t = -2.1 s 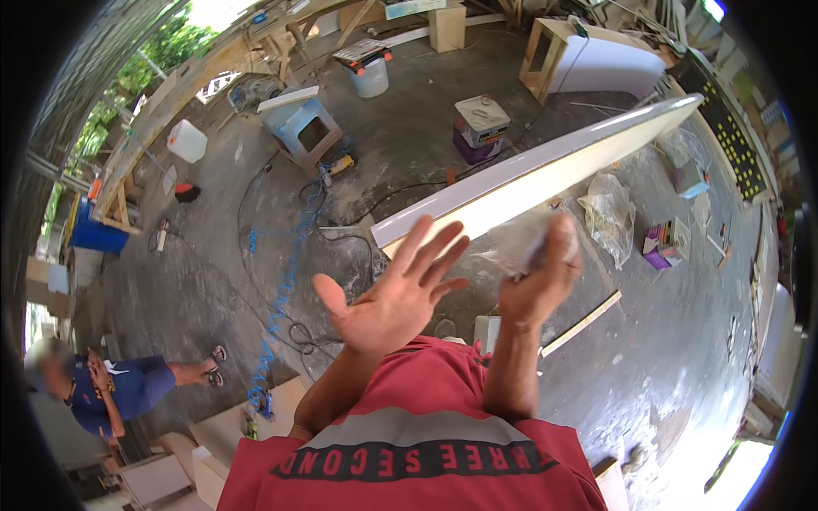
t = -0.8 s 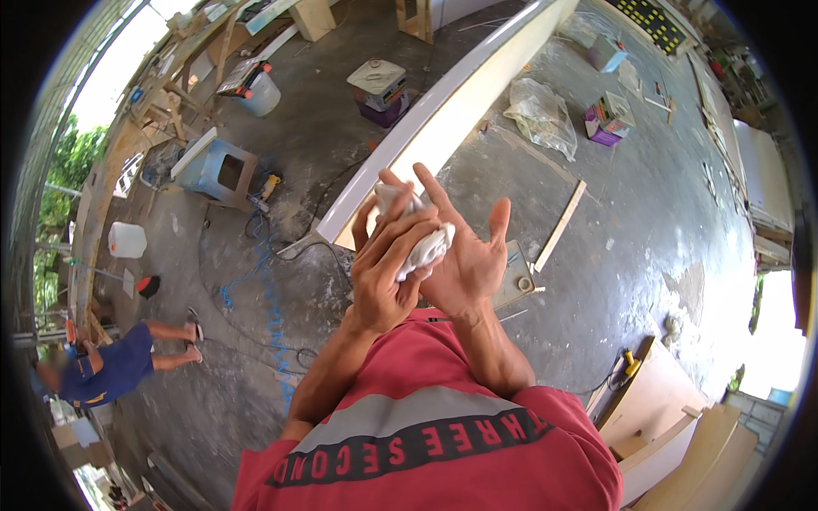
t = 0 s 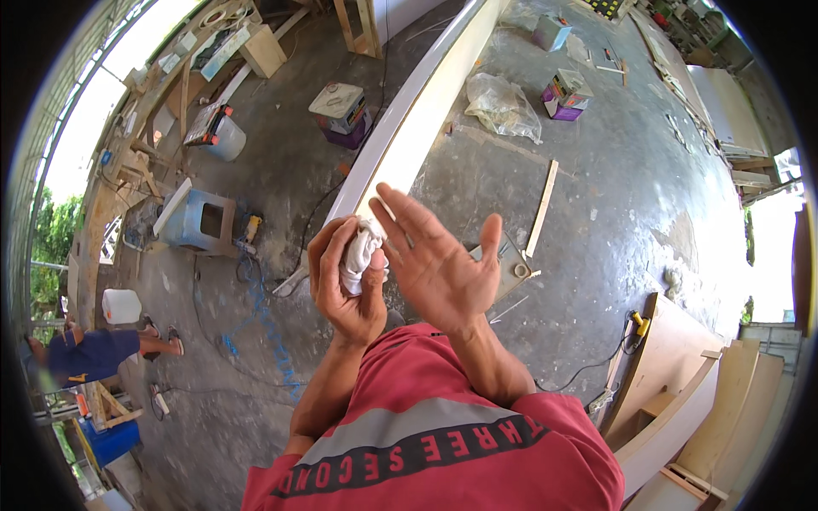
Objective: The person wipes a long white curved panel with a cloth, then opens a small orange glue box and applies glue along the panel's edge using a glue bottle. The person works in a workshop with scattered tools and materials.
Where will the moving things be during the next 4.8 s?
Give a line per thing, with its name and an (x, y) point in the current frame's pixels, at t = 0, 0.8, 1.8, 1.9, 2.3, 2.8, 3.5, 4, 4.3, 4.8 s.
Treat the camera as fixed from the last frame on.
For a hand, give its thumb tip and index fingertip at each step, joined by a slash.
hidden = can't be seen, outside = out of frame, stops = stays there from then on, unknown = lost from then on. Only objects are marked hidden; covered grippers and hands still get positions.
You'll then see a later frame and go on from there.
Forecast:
white cloth: (362, 255) (318, 317) (412, 168) (431, 147) (513, 159) (556, 229) (599, 171) (583, 144) (578, 164) (564, 164)
left hand: (377, 255)/(355, 224) (315, 296)/(315, 292) (397, 173)/(400, 169) (419, 151)/(422, 147) (425, 123)/(414, 117) (439, 83)/(414, 75) (443, 76)/(440, 68) (439, 84)/(438, 79) (436, 83)/(432, 78) (438, 80)/(435, 72)
right hand: (503, 216)/(396, 193) (370, 294)/(335, 294) (421, 166)/(424, 174) (436, 141)/(439, 150) (517, 156)/(513, 163) (567, 229)/(557, 231) (606, 164)/(603, 171) (589, 141)/(586, 146) (585, 159)/(581, 165) (571, 161)/(567, 167)

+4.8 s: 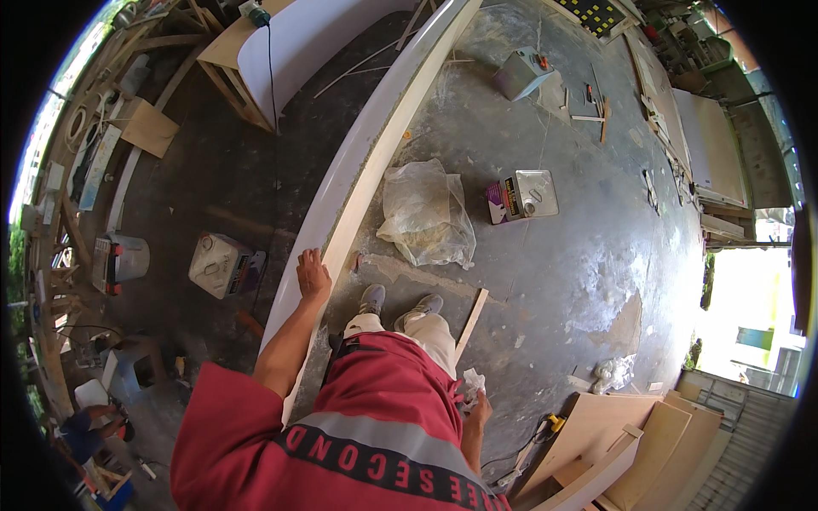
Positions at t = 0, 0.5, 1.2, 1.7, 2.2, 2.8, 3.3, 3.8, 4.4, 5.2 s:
white cloth: (470, 388) (466, 408) (538, 275) (537, 282) (536, 257) (535, 324) (519, 295) (514, 273) (543, 312) (518, 336)
left hand: (322, 266)/(317, 253) (358, 204)/(356, 175) (372, 187)/(363, 173) (380, 190)/(356, 164) (379, 194)/(352, 168) (338, 297)/(306, 279) (340, 355)/(310, 356) (385, 367)/(389, 371) (328, 320)/(300, 302) (312, 312)/(308, 303)
right hand: (480, 388)/(475, 390) (465, 407)/(461, 413) (543, 279)/(539, 287) (542, 282)/(543, 296) (543, 259)/(545, 270) (536, 323)/(539, 329) (525, 295)/(528, 300) (518, 271)/(523, 273) (541, 312)/(547, 313) (522, 340)/(528, 345)

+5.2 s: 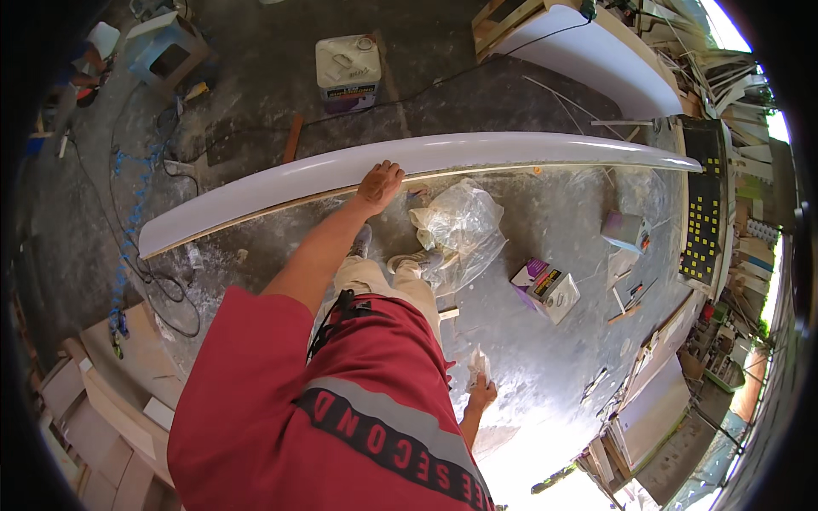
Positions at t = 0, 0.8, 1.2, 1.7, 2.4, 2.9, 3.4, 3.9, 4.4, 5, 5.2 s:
white cloth: (479, 367) (475, 360) (480, 337) (477, 335) (471, 343) (470, 343) (456, 361) (476, 297) (414, 287) (355, 276) (332, 304)
left hand: (390, 183)/(396, 175) (286, 204)/(285, 193) (276, 213)/(280, 207) (298, 205)/(287, 179) (298, 209)/(281, 169) (292, 208)/(278, 169) (295, 205)/(275, 167) (287, 262)/(288, 267) (360, 378)/(363, 381) (383, 401)/(390, 401) (403, 409)/(409, 409)
right hand: (480, 372)/(477, 380) (478, 362)/(478, 367) (485, 340)/(485, 349) (482, 340)/(482, 349) (473, 349)/(474, 357) (473, 347)/(479, 348) (458, 367)/(462, 366) (476, 301)/(480, 299) (436, 219)/(437, 209) (353, 276)/(350, 266) (333, 305)/(329, 293)

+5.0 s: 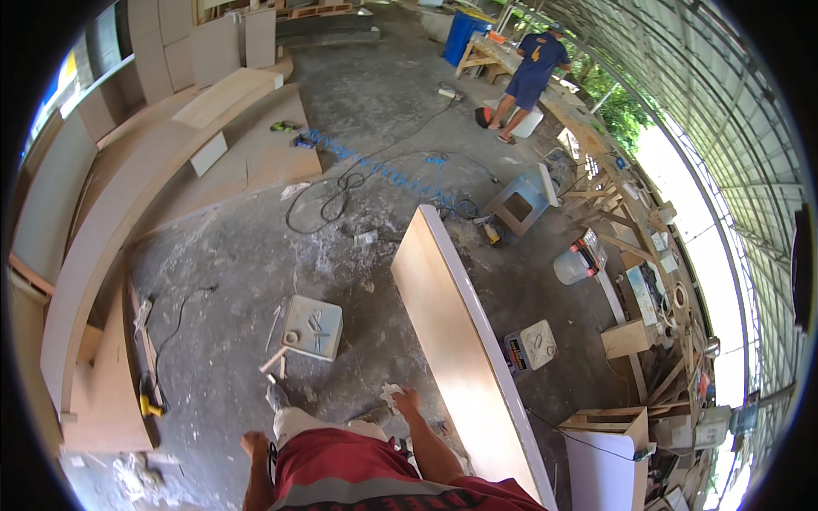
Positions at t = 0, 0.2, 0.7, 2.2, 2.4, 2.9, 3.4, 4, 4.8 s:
white cloth: (391, 395) (366, 378) (327, 387) (343, 213) (348, 211) (391, 111) (417, 60) (423, 39) (420, 54)
small white glue bottle: hidden hidden hidden hidden hidden hidden hidden (498, 37) (506, 59)
left hand: (264, 432)/(263, 440) (240, 452)/(240, 458) (142, 381)/(146, 391) (251, 17)/(266, 19) (317, 18)/(326, 22) (378, 39)/(373, 43) (402, 40)/(398, 47) (422, 38)/(424, 39) (416, 50)/(415, 53)
right hand: (393, 393)/(398, 389) (368, 379)/(374, 374) (327, 387)/(332, 384) (346, 210)/(346, 212) (351, 207)/(352, 213) (380, 171)/(383, 176) (420, 61)/(421, 63) (451, 51)/(450, 52) (506, 66)/(510, 67)

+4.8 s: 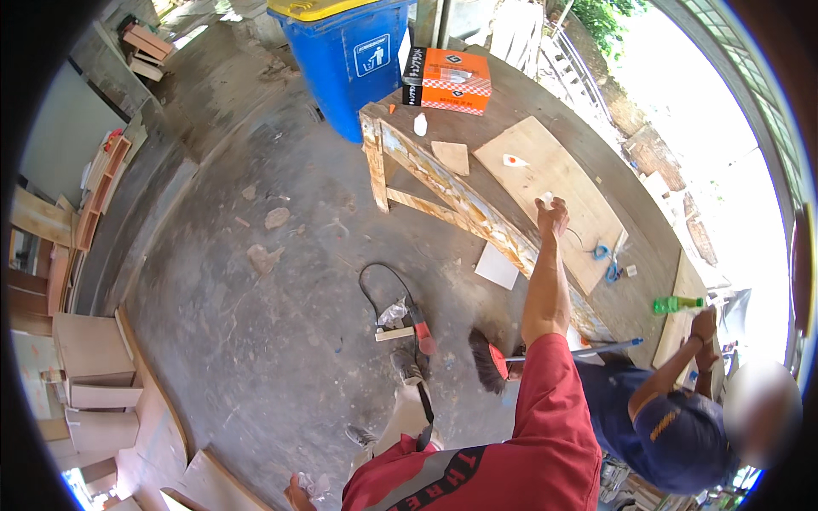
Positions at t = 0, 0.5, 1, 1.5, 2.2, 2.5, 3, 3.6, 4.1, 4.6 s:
white cloth: (311, 485) (328, 486) (363, 499) (401, 506) (363, 483) (342, 470) (271, 364) (218, 229) (328, 124) (373, 77)
small white glue bottle: (546, 201) (484, 103) hidden hidden (519, 238) (541, 209) (543, 198) stops
left hand: (291, 475)/(298, 476) (309, 482)/(319, 483) (344, 501)/(351, 498) (385, 507)/(389, 503) (355, 494)/(359, 495) (328, 455)/(332, 458) (311, 410)/(311, 414) (217, 213)/(218, 220) (331, 106)/(331, 111) (385, 71)/(381, 52)
right hand: (538, 200)/(554, 199) (491, 104)/(481, 103) unknown

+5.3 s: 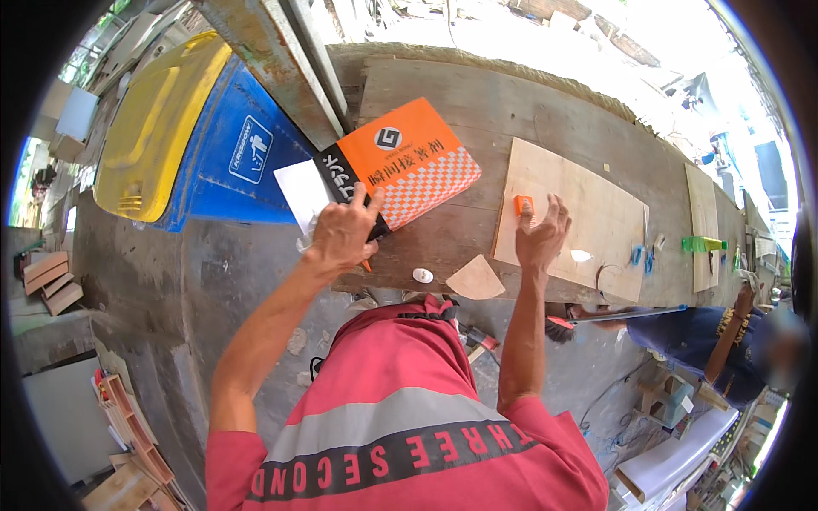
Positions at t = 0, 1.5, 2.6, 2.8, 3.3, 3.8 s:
white cloth: (307, 243) (315, 275) outside outside outside hidden
large orange glue carton: (394, 169) (371, 182) hidden hidden hidden hidden
small orange glue box: (523, 207) (514, 229) hidden hidden hidden hidden
small orange glue box: hidden (457, 237) outside outside outside outside
left hand: (369, 241)/(376, 189) (327, 245)/(323, 228) outside outside outside outside
right hand: (528, 204)/(550, 196) (476, 234)/(461, 225) outside outside outside outside

